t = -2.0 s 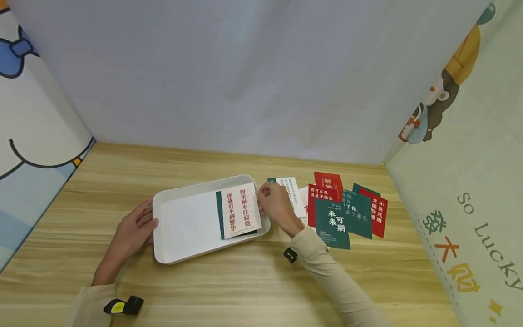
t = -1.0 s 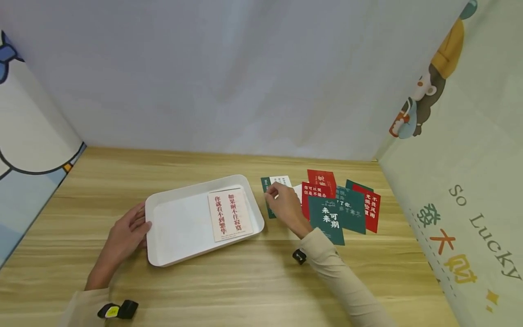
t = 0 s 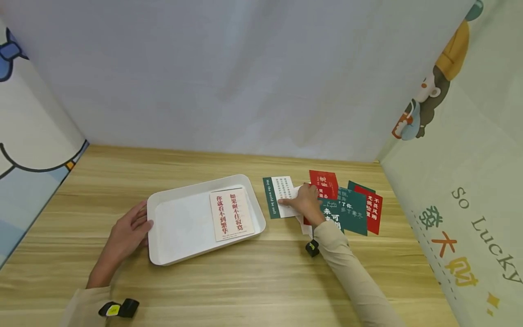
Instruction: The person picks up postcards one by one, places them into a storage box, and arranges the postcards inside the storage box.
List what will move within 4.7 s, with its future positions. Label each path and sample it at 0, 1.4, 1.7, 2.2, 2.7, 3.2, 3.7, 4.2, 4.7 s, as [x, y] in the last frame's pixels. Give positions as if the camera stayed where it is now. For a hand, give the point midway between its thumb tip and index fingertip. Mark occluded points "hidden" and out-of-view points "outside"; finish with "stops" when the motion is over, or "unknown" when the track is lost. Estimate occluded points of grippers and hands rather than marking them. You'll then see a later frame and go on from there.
white postcard with green stripe: [280, 197] [281, 200] [281, 200] [283, 194] [284, 185] [270, 185] [252, 192] [237, 201] [233, 209]
right hand: [286, 194] [289, 198] [289, 198] [292, 192] [293, 186] [280, 185] [264, 190] [250, 197] [245, 200]

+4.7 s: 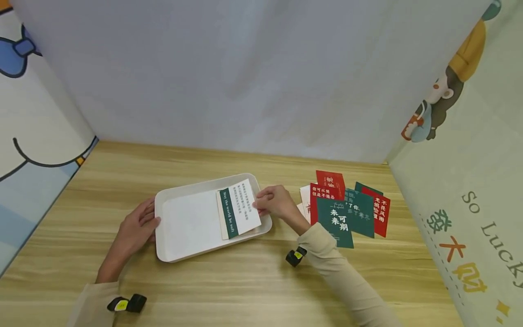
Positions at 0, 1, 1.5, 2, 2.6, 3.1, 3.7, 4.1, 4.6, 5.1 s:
right hand: [252, 199] [262, 196] [281, 195] [315, 198] [333, 205] [330, 208] [334, 205] [337, 202] [335, 201] [330, 196]

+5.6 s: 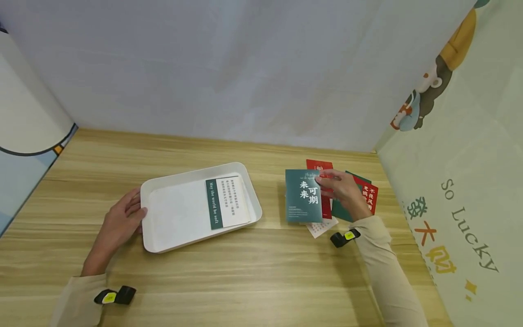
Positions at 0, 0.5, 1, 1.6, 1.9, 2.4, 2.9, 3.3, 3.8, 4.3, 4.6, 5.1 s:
green postcard with large white characters: [304, 196] [286, 190] [264, 190] [243, 191] [231, 193] [233, 198] [231, 199] [231, 200] [228, 205] stops
right hand: [310, 175] [295, 169] [274, 168] [253, 169] [243, 171] [239, 175] [240, 174] [242, 172] [254, 170] [274, 177] [289, 177] [314, 180]

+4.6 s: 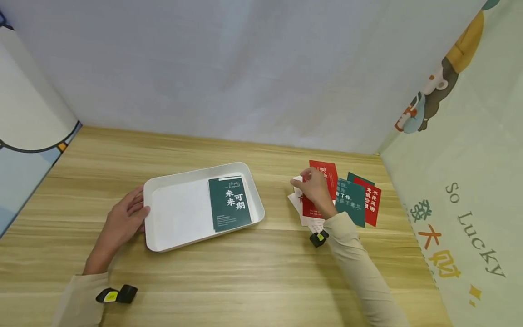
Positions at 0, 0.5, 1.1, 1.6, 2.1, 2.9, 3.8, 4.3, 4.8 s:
red postcard with two lines of white text: [313, 205] [313, 205] [322, 198] [322, 199] [319, 201] [301, 192] [277, 194] [265, 194] [253, 193]
right hand: [291, 177] [317, 181] [317, 190] [319, 191] [321, 188] [305, 180] [283, 179] [274, 178] [263, 177]

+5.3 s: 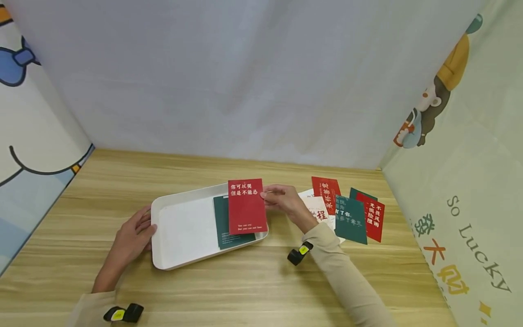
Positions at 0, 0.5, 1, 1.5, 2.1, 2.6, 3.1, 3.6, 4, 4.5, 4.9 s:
red postcard with two lines of white text: [247, 207] [240, 209] [238, 213] [238, 218] [232, 221] stops
right hand: [259, 191] [252, 193] [249, 196] [247, 198] [254, 196] [267, 197] [301, 197] [334, 198] [345, 209] [346, 213] [351, 213]

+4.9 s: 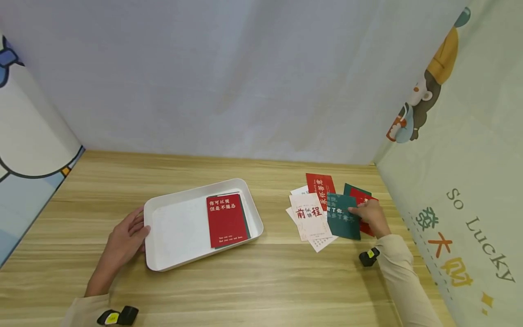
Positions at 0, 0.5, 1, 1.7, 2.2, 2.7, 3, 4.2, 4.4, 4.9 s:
green postcard with faded lettering: [343, 216] [343, 216] [348, 218] [353, 210] [332, 208] [315, 205] [302, 204] [256, 202] [247, 205] [233, 210]
right hand: [345, 209] [348, 206] [353, 206] [357, 201] [338, 196] [321, 192] [309, 191] [267, 188] [259, 190] [245, 194]

